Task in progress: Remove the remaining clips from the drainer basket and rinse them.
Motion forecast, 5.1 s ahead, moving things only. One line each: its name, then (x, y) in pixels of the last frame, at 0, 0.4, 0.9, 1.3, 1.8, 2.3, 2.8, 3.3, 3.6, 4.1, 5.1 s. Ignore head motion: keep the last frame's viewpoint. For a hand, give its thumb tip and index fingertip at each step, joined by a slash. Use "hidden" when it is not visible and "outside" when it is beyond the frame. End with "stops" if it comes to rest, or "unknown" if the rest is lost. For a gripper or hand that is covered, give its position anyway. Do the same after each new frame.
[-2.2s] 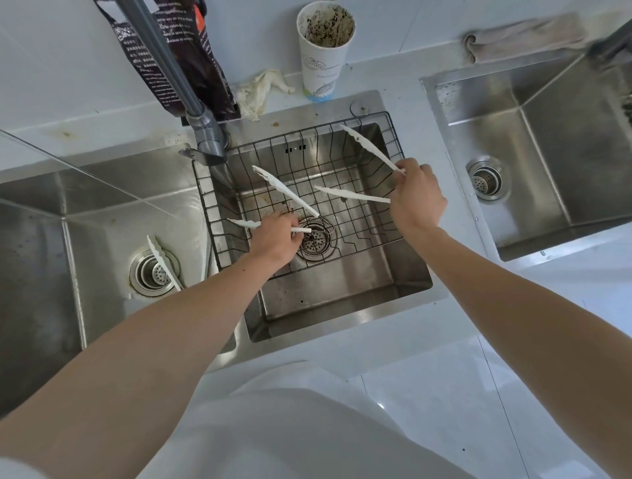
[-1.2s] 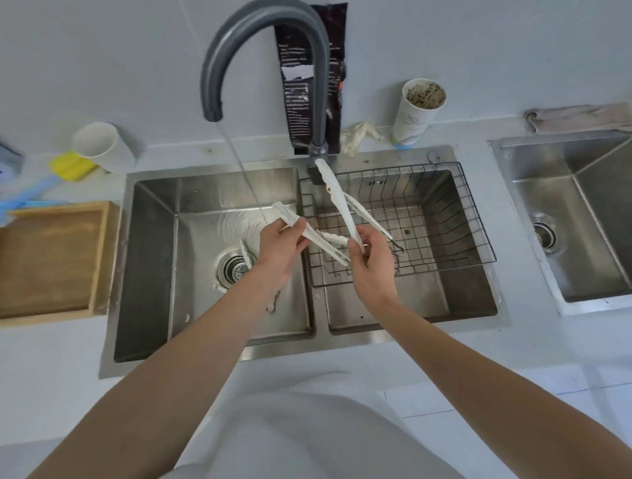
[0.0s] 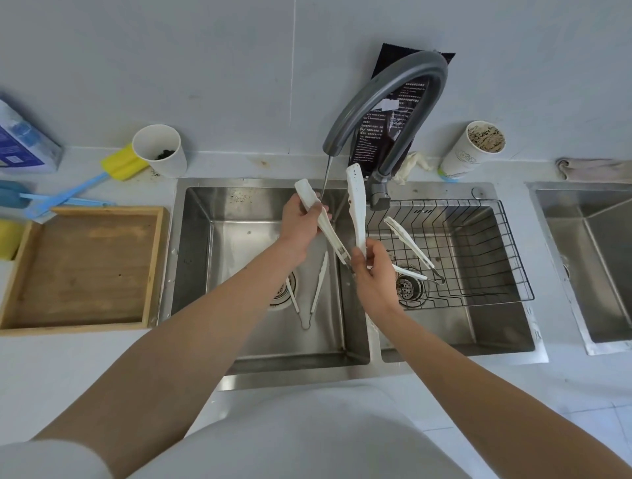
white plastic tongs: (357, 221) (344, 208) (358, 214) (366, 215) (371, 212) (370, 212) (367, 214) (367, 219) (382, 216) (386, 214) (393, 215)
left hand: (317, 203)/(318, 199) (299, 173)/(310, 189) (315, 198)/(317, 189) (324, 164)/(325, 192) (303, 161)/(326, 179) (327, 161)/(345, 172) (320, 170)/(340, 179) (330, 160)/(333, 196) (322, 188)/(323, 176) (316, 178)/(326, 182) (329, 180)/(333, 177)
right hand: (356, 247)/(355, 251) (335, 240)/(339, 249) (349, 240)/(347, 248) (358, 244)/(351, 245) (377, 228)/(361, 240) (375, 225)/(357, 240) (370, 228)/(356, 246) (363, 238)/(351, 259) (377, 235)/(364, 253) (382, 234)/(369, 252) (388, 236)/(375, 253)

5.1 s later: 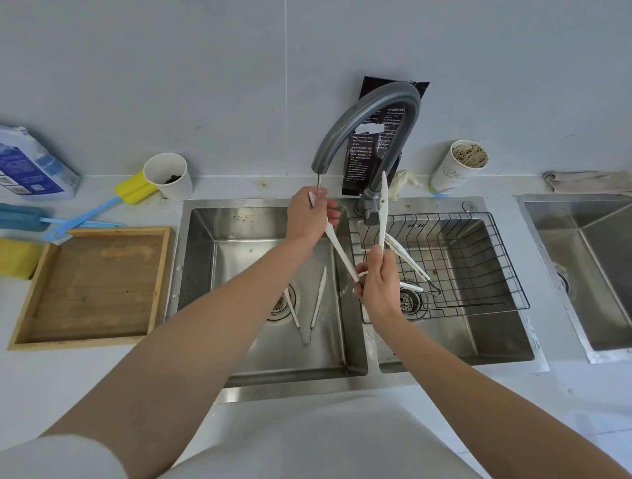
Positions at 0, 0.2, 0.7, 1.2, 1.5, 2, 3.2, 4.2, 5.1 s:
white plastic tongs: (381, 227) (379, 229) (383, 230) (377, 226) (352, 230) (318, 240) (317, 252) (322, 245) (322, 233)
left hand: (321, 197)/(325, 195) (317, 185)/(328, 203) (321, 176)/(335, 197) (326, 195)/(336, 202) (313, 198)/(316, 210) (296, 211)/(296, 217) (289, 239)/(288, 241) (269, 251)/(265, 244) (265, 225)/(267, 221)
right hand: (376, 247)/(365, 263) (375, 248)/(365, 265) (383, 247)/(366, 261) (377, 243)/(362, 253) (345, 243)/(342, 248) (324, 217)/(323, 217) (313, 192)/(306, 211) (305, 185)/(302, 208) (299, 195)/(305, 202)

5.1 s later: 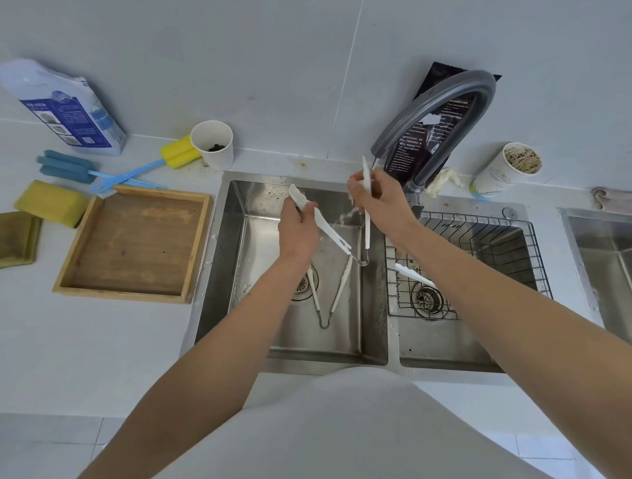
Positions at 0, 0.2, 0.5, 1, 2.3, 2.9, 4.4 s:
white plastic tongs: (366, 219) (368, 221) (367, 221) (363, 221) (353, 221) (362, 224) (379, 226)
left hand: (309, 204)/(312, 201) (309, 203)/(314, 203) (310, 201)/(317, 204) (321, 200)/(328, 201) (340, 231)/(348, 236) (331, 220)/(334, 225) (368, 167)/(367, 178)
right hand: (350, 178)/(353, 185) (352, 168)/(354, 190) (356, 169)/(356, 187) (373, 168)/(357, 185) (374, 172)/(356, 193) (366, 183)/(374, 178) (391, 199)/(421, 170)

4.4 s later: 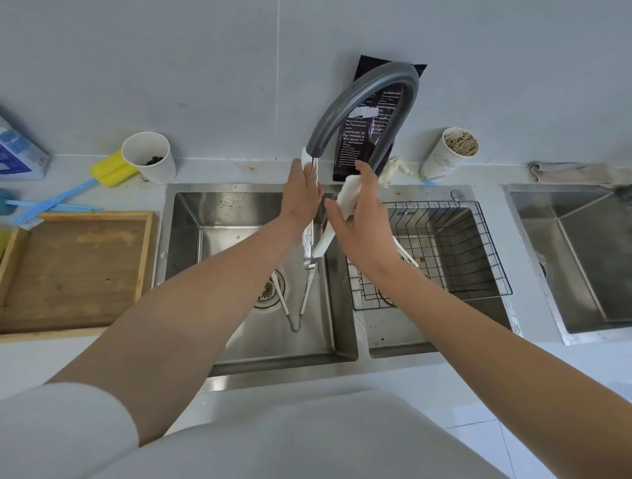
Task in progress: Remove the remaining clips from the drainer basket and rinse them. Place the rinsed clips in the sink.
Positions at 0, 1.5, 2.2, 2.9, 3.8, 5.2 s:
white plastic tongs: (329, 225) (351, 186) (328, 232) (310, 267) (308, 278) (308, 279)
left hand: (312, 166)/(312, 177) (309, 184)/(306, 183) (279, 254)/(293, 261) (285, 277)/(284, 280) (282, 293)/(286, 293) (289, 293)/(293, 287)
right hand: (334, 197)/(360, 165) (380, 194)/(370, 188) (323, 235)/(330, 224) (308, 261)/(310, 251) (307, 274)/(310, 276) (313, 291)/(308, 286)

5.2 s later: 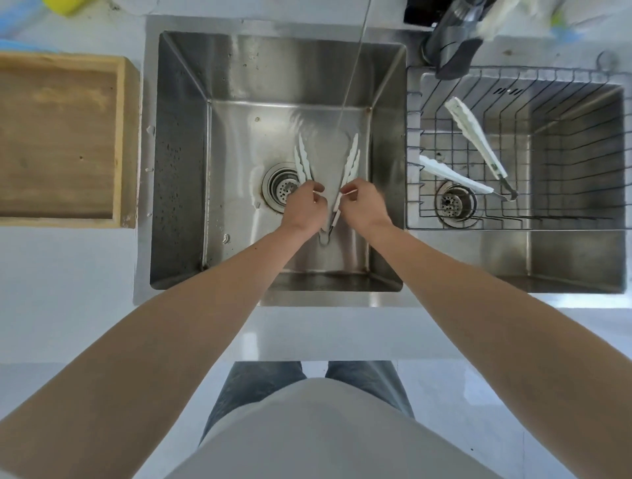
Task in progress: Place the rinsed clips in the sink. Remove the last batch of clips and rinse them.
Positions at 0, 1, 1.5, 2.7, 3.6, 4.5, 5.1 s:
white plastic tongs: (345, 183) (342, 167) stops
white plastic tongs: (479, 146) (479, 146) (484, 144) (503, 129) (416, 86) (415, 71) (430, 67)
left hand: (318, 198)/(324, 191) (476, 165)/(477, 136) (444, 176)/(453, 172) (418, 148)/(373, 148) (357, 102)/(355, 93) (343, 27)/(356, 43) (356, 32)/(368, 33)
right hand: (350, 199)/(344, 192) (513, 148)/(520, 133) (500, 171)/(498, 166) (520, 176)/(520, 177) (413, 151)/(426, 137) (398, 140)/(411, 115) (404, 134)/(411, 122)

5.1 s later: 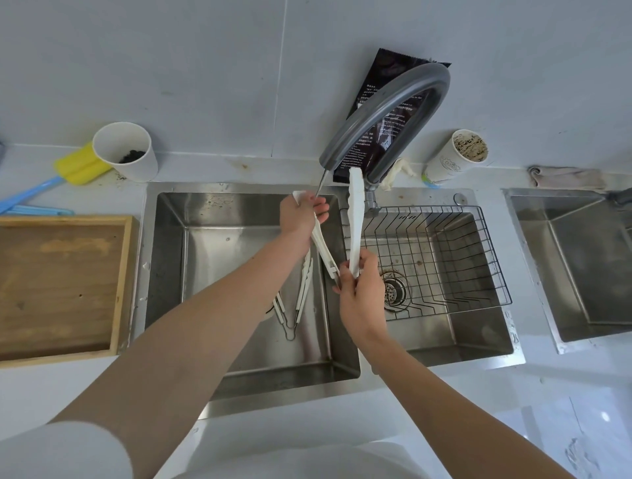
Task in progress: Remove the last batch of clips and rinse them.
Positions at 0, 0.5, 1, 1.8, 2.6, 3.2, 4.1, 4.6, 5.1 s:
white plastic tongs: (354, 225) (366, 231) (365, 230) (375, 228) (377, 222) (378, 216) (350, 215) (349, 216) (356, 211)
left hand: (306, 199)/(313, 198) (312, 180)/(317, 208) (297, 178)/(313, 210) (309, 176)/(325, 194) (318, 204)/(341, 214) (314, 191)/(326, 196) (301, 184)/(305, 183) (309, 196)/(312, 195) (319, 205)/(323, 210)
right hand: (345, 267)/(348, 259) (357, 267)/(358, 260) (351, 269)/(350, 265) (342, 255)/(357, 258) (346, 249)/(360, 255) (345, 256)/(364, 263) (338, 269)/(341, 279) (340, 272)/(342, 280) (343, 269)/(342, 268)

